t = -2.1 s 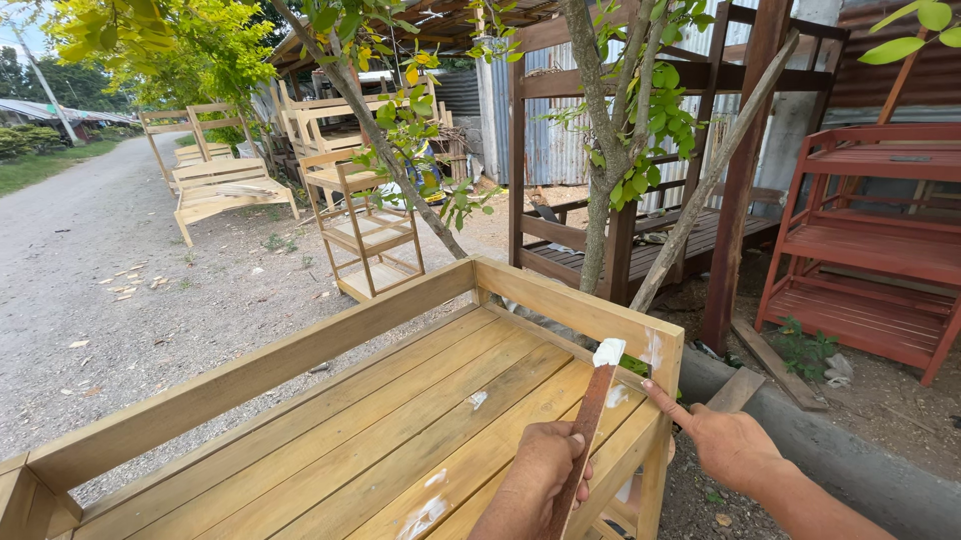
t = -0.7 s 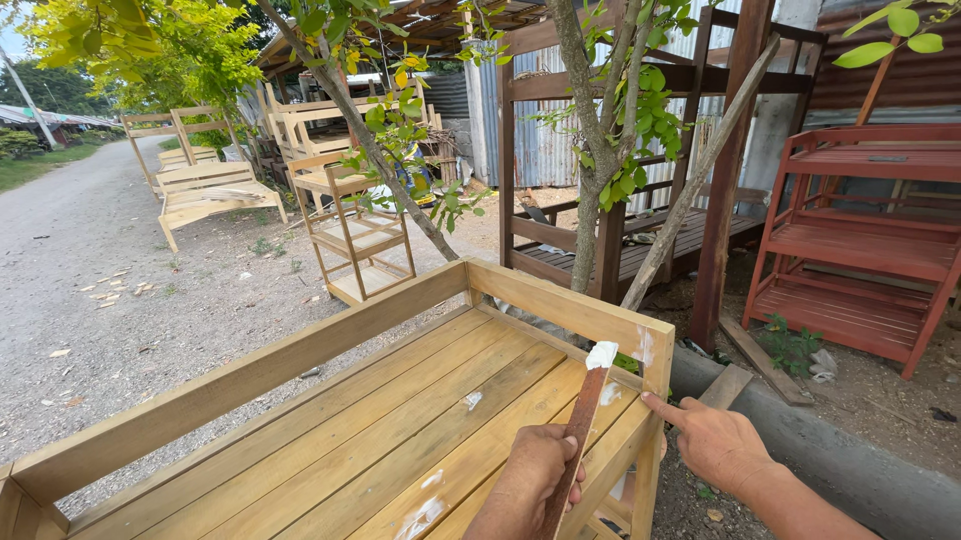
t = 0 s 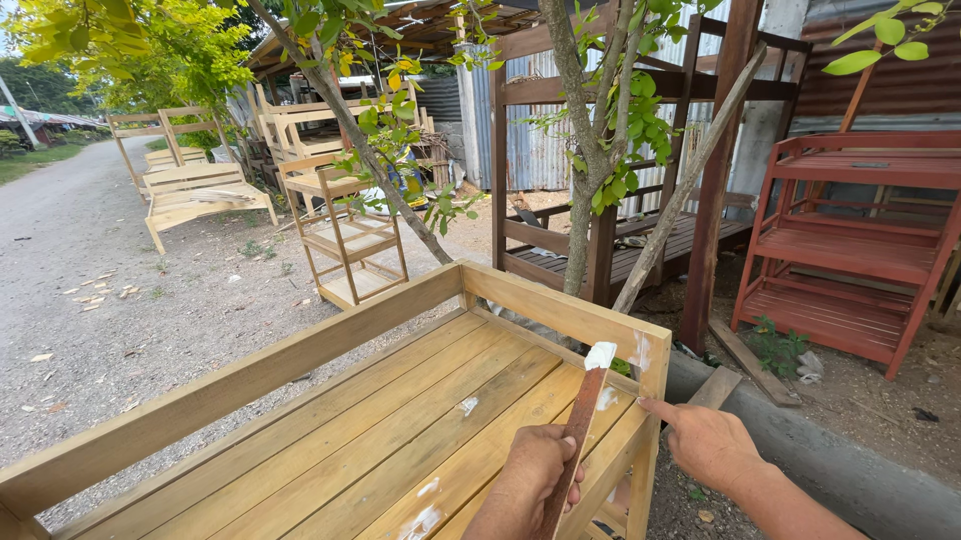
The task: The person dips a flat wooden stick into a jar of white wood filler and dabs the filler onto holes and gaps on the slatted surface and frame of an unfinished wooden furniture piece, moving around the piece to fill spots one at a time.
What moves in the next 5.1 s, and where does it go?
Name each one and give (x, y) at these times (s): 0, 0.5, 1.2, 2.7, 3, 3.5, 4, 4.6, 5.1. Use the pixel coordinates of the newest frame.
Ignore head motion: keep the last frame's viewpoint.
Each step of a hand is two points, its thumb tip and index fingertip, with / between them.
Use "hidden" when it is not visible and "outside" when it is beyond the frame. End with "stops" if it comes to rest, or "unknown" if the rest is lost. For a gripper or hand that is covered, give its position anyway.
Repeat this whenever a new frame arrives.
flat reddish-brown wooden stick with white filler on its tip: (575, 436) (576, 439) (573, 433) (570, 436) (577, 438) (575, 440) (582, 446) (594, 456) (589, 455)
left hand: (568, 438)/(582, 443) (571, 442)/(586, 454) (569, 436)/(584, 447) (566, 446)/(576, 443) (571, 445)/(583, 448) (570, 448)/(583, 458) (575, 458)/(588, 458) (591, 465)/(601, 463) (583, 466)/(594, 468)
right hand: (677, 437)/(645, 402) (675, 435)/(638, 396) (671, 429)/(645, 395) (677, 448)/(652, 402) (668, 455)/(663, 407) (632, 468)/(651, 396) (643, 455)/(640, 405) (637, 442)/(634, 387) (659, 454)/(662, 396)

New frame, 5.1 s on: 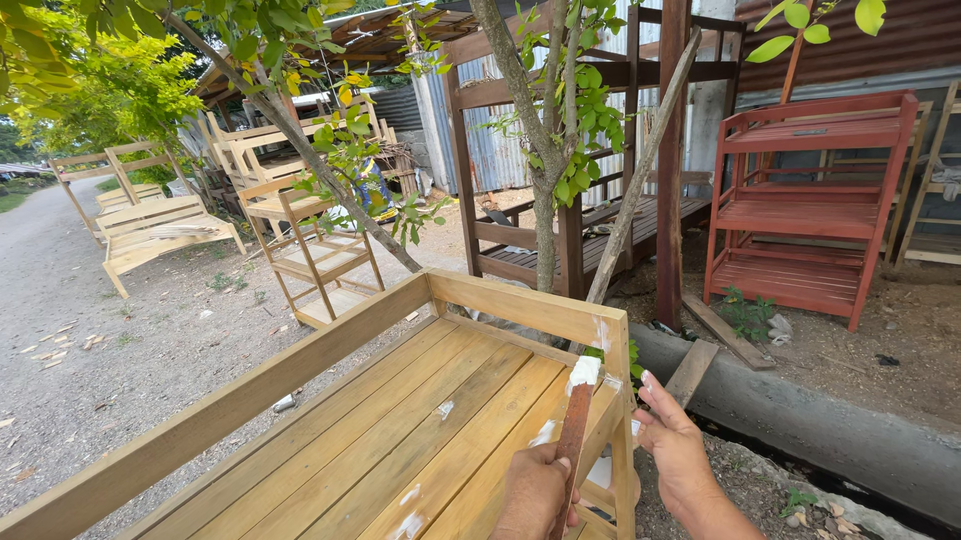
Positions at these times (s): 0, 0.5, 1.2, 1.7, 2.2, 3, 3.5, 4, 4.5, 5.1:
right hand: (638, 434)/(636, 376) (628, 443)/(619, 385) (617, 432)/(622, 376) (630, 449)/(609, 392) (642, 432)/(620, 389) (635, 433)/(618, 380) (630, 446)/(633, 389) (616, 449)/(624, 386) (644, 441)/(632, 384) (632, 427)/(629, 371)

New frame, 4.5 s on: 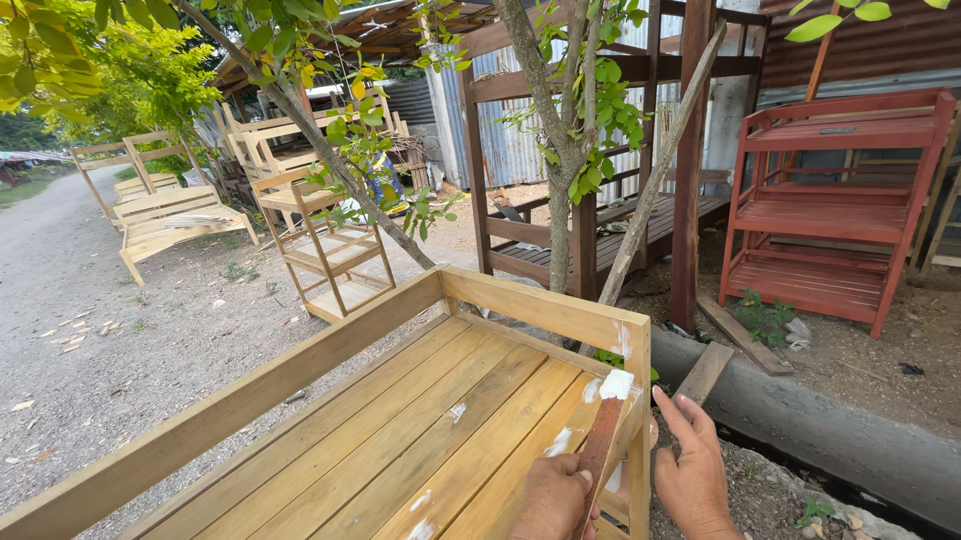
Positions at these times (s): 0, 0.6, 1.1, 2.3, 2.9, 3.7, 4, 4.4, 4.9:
right hand: (668, 452)/(656, 391) (656, 437)/(653, 378) (646, 451)/(638, 396) (648, 474)/(646, 413) (647, 485)/(649, 418) (640, 470)/(645, 396) (640, 476)/(644, 408) (643, 460)/(651, 394) (647, 490)/(649, 427)

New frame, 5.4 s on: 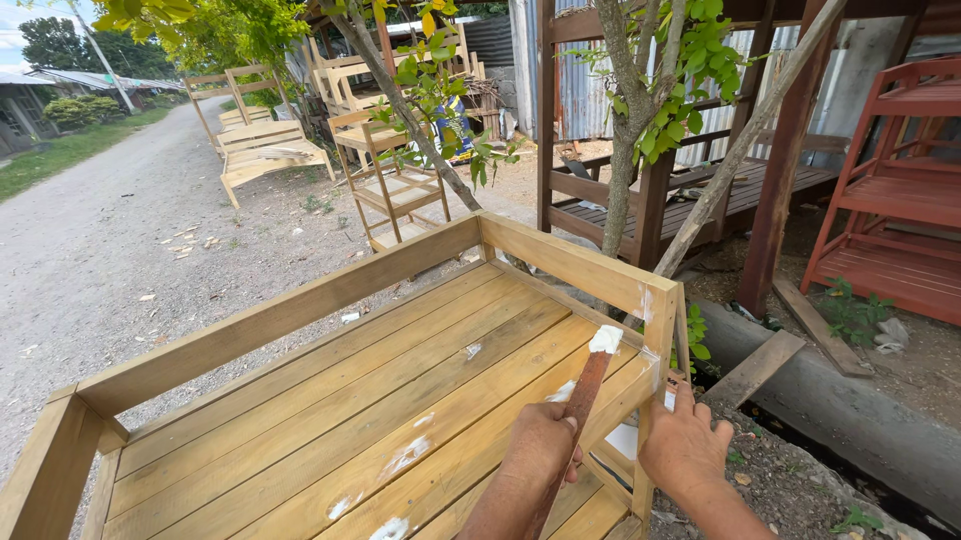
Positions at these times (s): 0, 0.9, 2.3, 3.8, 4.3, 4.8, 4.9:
flat reddish-brown wooden stick with white filler on its tip: (578, 407) (506, 414) (154, 532) (64, 518) (71, 518) (81, 512) (81, 512)
left hand: (571, 420)/(583, 424) (501, 428)/(512, 428) outside (64, 527)/(87, 537) (72, 521)/(98, 531) (83, 517)/(97, 533) (84, 515)/(99, 531)
right hand: (657, 432)/(655, 397) (577, 359)/(551, 318) (194, 391)/(160, 370) (135, 420)/(108, 387) (141, 417)/(117, 382) (134, 419)/(96, 394) (138, 422)/(101, 395)

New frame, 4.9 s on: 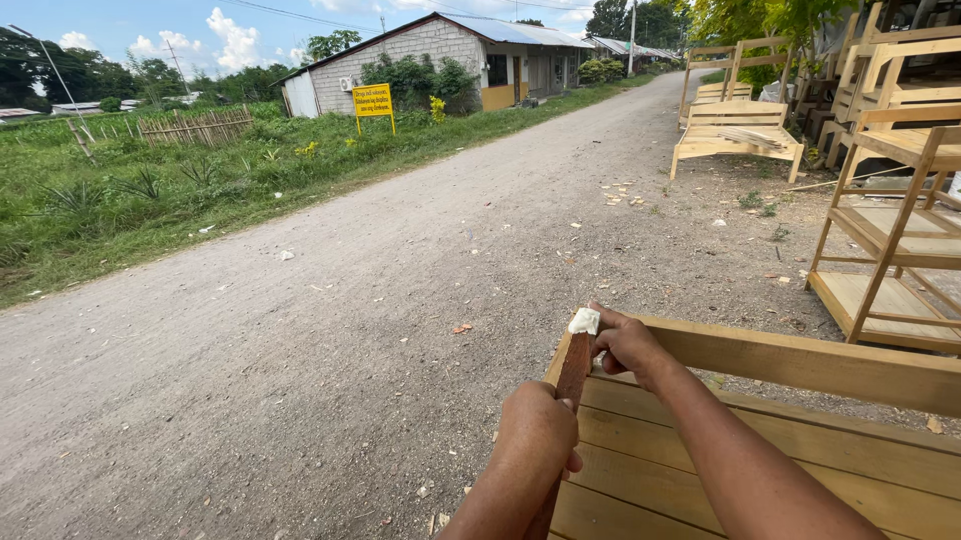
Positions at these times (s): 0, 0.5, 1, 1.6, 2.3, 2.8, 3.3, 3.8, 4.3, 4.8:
left hand: (571, 401)/(566, 416) (571, 395)/(568, 411) (572, 398)/(568, 411) (573, 398)/(569, 407) (577, 384)/(573, 401) (575, 382)/(569, 393) (577, 382)/(574, 397) (576, 384)/(572, 398) stops
right hand: (602, 343)/(589, 306) (602, 340)/(589, 318) (603, 344)/(595, 314) (627, 316)/(605, 289) (612, 349)/(601, 316) (623, 351)/(602, 312) (612, 360)/(604, 314) (617, 370)/(596, 328) (613, 390)/(594, 338) (614, 389)/(595, 332)

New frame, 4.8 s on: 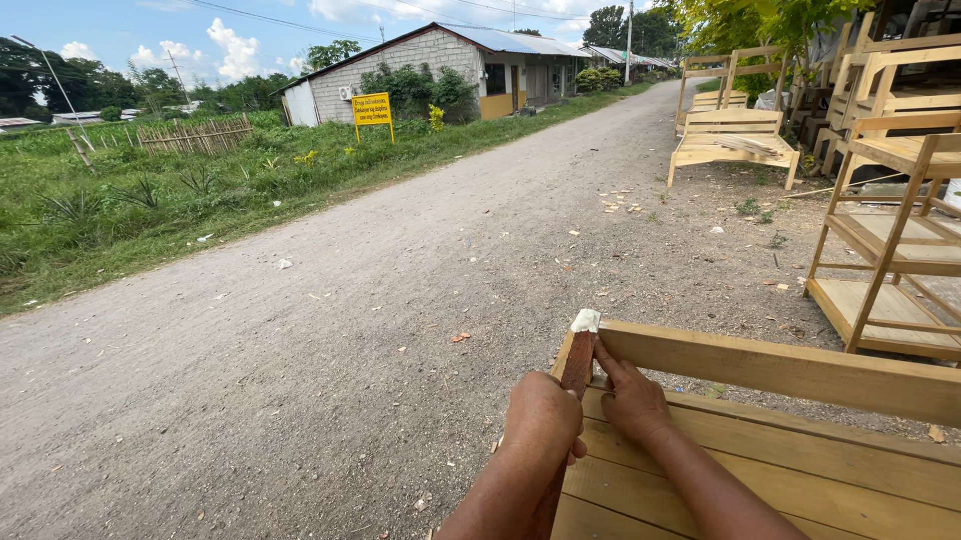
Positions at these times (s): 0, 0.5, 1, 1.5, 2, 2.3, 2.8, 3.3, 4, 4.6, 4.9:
right hand: (613, 396)/(593, 337) (620, 396)/(593, 358) (623, 364)/(603, 329) (633, 334)/(600, 314) (617, 371)/(600, 331) (617, 393)/(597, 340) (615, 396)/(593, 356) (615, 389)/(596, 343) (609, 386)/(596, 357) (613, 408)/(595, 359) (616, 392)/(597, 358)

